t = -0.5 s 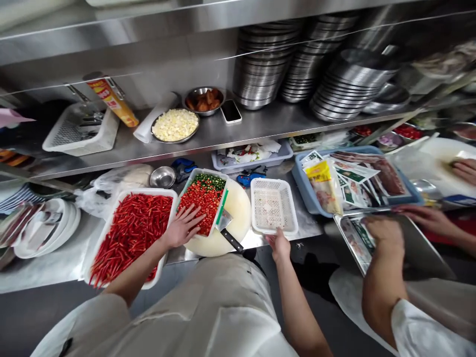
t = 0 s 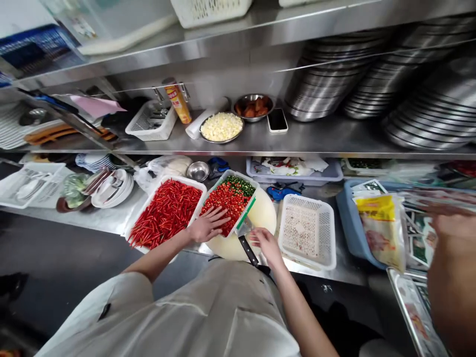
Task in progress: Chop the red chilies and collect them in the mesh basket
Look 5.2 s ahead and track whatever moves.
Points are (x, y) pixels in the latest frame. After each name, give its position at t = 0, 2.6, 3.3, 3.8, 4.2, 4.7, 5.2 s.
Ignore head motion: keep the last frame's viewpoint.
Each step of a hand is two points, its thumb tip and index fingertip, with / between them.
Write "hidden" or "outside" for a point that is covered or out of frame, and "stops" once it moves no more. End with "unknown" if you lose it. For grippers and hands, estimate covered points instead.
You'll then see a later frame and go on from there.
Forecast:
clear tub of chopped red and green chilies: (227, 203) outside hidden hidden hidden hidden hidden
cleaver with black handle: (244, 230) (244, 230) (244, 230) (222, 220) (218, 219) (215, 214) (233, 218)

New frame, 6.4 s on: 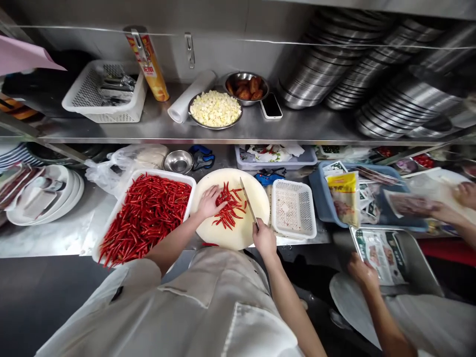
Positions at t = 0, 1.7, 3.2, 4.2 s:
cleaver with black handle: (248, 203) (286, 208) (244, 201) (286, 206)
left hand: (225, 201)/(223, 188) (202, 254)/(202, 252) (217, 208)/(222, 204) (222, 193)/(222, 187)
right hand: (255, 225)/(254, 223) (267, 229)/(263, 230) (262, 211)/(264, 210) (263, 223)/(265, 223)

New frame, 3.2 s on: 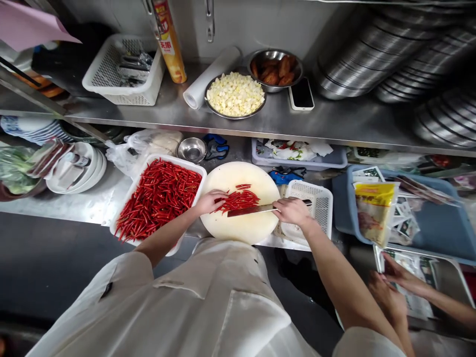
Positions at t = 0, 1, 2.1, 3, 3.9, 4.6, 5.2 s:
cleaver with black handle: (253, 209) (255, 223) (277, 213) (266, 186) (261, 184) (260, 184) (257, 184)
left hand: (226, 201)/(231, 198) (232, 186)/(233, 181) (247, 183)/(248, 175) (258, 207)/(260, 203) (255, 205)/(258, 203) (253, 204)/(255, 204) (252, 200)/(253, 198)
right hand: (272, 211)/(275, 211) (271, 224)/(274, 225) (291, 231)/(294, 230) (274, 206)/(274, 205) (266, 200)/(268, 203) (264, 201)/(266, 204) (261, 196)/(263, 200)

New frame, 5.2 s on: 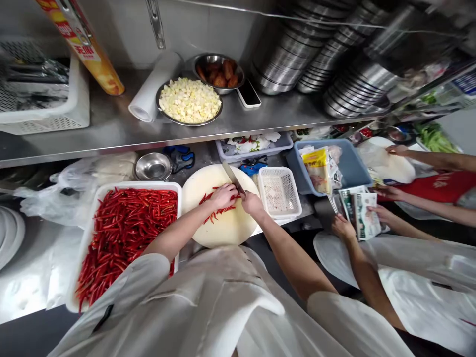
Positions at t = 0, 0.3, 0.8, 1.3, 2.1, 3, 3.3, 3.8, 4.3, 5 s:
left hand: (235, 196)/(235, 195) (233, 196)/(235, 195) (234, 198)/(234, 197) (234, 198)/(234, 198) (230, 197)/(231, 196) (237, 203)/(235, 192) (237, 201)/(237, 199) (235, 203)/(237, 201) (233, 205)/(235, 202) (230, 209)/(231, 205)
right hand: (242, 190)/(244, 193) (240, 189)/(243, 191) (243, 191)/(245, 194) (240, 191)/(241, 194) (236, 189)/(236, 192) (248, 200)/(246, 199) (247, 196)/(247, 197) (241, 194)/(242, 197) (238, 194)/(240, 197) (235, 195)/(235, 200)

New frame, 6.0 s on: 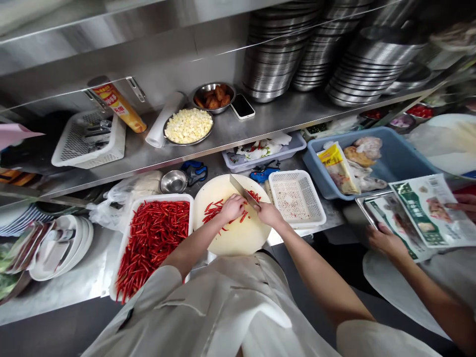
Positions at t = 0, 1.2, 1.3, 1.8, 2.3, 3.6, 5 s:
cleaver with black handle: (244, 192) (234, 192) (235, 194) (232, 190) (232, 190) (230, 189) (236, 191)
left hand: (244, 207)/(247, 203) (240, 220)/(241, 214) (240, 220)/(241, 215) (238, 216)/(240, 212) (236, 216)/(238, 213) (228, 211)/(224, 200) (243, 218)/(243, 214)
right hand: (255, 207)/(256, 208) (245, 208)/(249, 210) (245, 208)/(248, 211) (242, 206)/(247, 208) (241, 207)/(246, 209) (238, 203)/(239, 206) (247, 203)/(249, 206)

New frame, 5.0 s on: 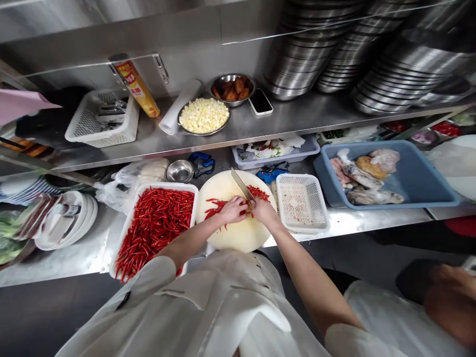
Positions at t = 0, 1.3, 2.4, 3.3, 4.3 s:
cleaver with black handle: (242, 187) (239, 189) (234, 193) (248, 196) (238, 188)
left hand: (246, 214)/(246, 211) (241, 218)/(242, 215) (234, 218)/(236, 216) (237, 217)/(232, 199) (241, 213)/(243, 210)
right hand: (252, 201)/(253, 204) (247, 207)/(250, 211) (241, 211)/(244, 215) (258, 211)/(257, 215) (249, 204)/(251, 206)

